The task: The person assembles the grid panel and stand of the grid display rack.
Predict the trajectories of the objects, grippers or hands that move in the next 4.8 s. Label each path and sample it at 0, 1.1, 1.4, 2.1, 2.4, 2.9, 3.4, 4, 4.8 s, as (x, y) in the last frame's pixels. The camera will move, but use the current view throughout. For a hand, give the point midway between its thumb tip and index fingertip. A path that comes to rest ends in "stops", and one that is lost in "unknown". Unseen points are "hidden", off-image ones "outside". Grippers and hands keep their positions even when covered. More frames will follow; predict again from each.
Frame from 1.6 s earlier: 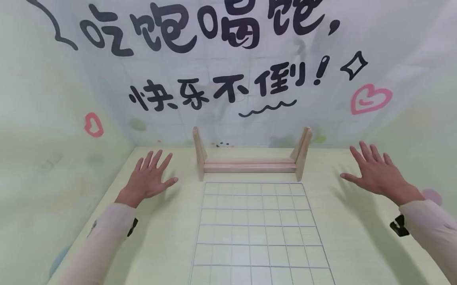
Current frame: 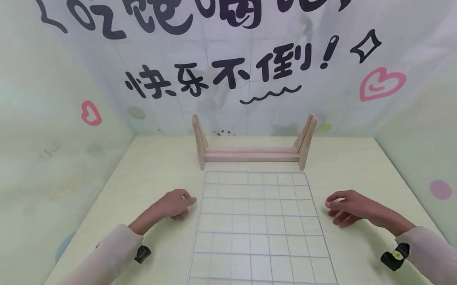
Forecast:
white wire grid panel: (258, 224) (258, 223) (256, 221) (254, 208) (252, 203) (252, 194) (254, 184) (256, 169) (255, 151)
left hand: (187, 200) (194, 210) (194, 211) (190, 201) (188, 196) (187, 186) (187, 178) (190, 163) (186, 146)
right hand: (319, 205) (308, 210) (305, 209) (304, 193) (303, 189) (306, 180) (308, 170) (311, 156) (311, 144)

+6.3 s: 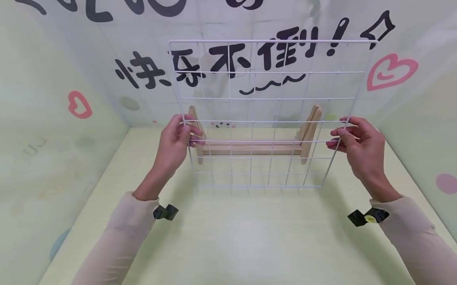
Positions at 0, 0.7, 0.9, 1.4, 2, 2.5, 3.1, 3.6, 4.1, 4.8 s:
white wire grid panel: (263, 130) (260, 132) (259, 131) (259, 125) (262, 120) (264, 119) (267, 117) (267, 113) (270, 107) (265, 101)
left hand: (187, 123) (180, 122) (180, 121) (180, 119) (179, 116) (180, 115) (185, 115) (183, 110) (186, 107) (185, 106)
right hand: (330, 125) (329, 127) (327, 126) (339, 115) (290, 129) (270, 126) (254, 116) (253, 109) (256, 101) (254, 94)

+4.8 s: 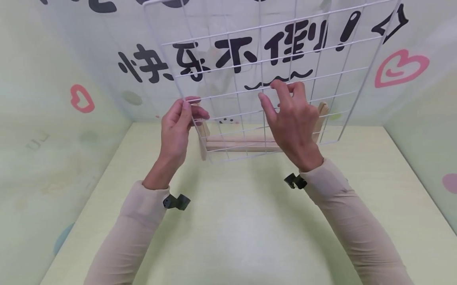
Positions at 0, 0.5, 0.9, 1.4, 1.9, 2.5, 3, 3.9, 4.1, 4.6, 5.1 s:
white wire grid panel: (273, 97) (286, 75) (287, 55) (285, 47) (275, 34) (271, 30) (270, 31) (269, 30) (269, 31) (269, 37) (266, 44)
left hand: (190, 101) (185, 111) (192, 126) (197, 131) (196, 132) stops
right hand: (262, 89) (273, 64) (277, 41) (272, 34) (265, 20) (260, 15) (261, 16) (257, 16) (257, 17) (256, 24) (254, 33)

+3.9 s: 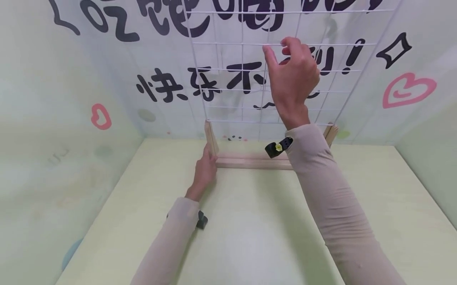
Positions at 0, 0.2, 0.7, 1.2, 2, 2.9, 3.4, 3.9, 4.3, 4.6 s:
white wire grid panel: (278, 56) (278, 57) (278, 61) (275, 68) (273, 77) (273, 86) (273, 91) (272, 92) (273, 96) (271, 100)
left hand: (206, 148) (206, 149) (205, 151) (206, 150) (197, 130) (201, 85) (202, 88) (202, 88) (205, 92) (204, 97)
right hand: (267, 44) (267, 45) (266, 51) (264, 58) (261, 68) (262, 77) (285, 78) (348, 64) (345, 73) (342, 75)

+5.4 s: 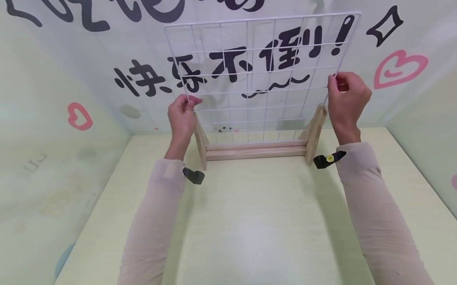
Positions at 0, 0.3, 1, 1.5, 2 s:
white wire grid panel: (258, 99) (259, 103) (258, 107) stops
right hand: (326, 73) (325, 79) (320, 88) (320, 90) (320, 94)

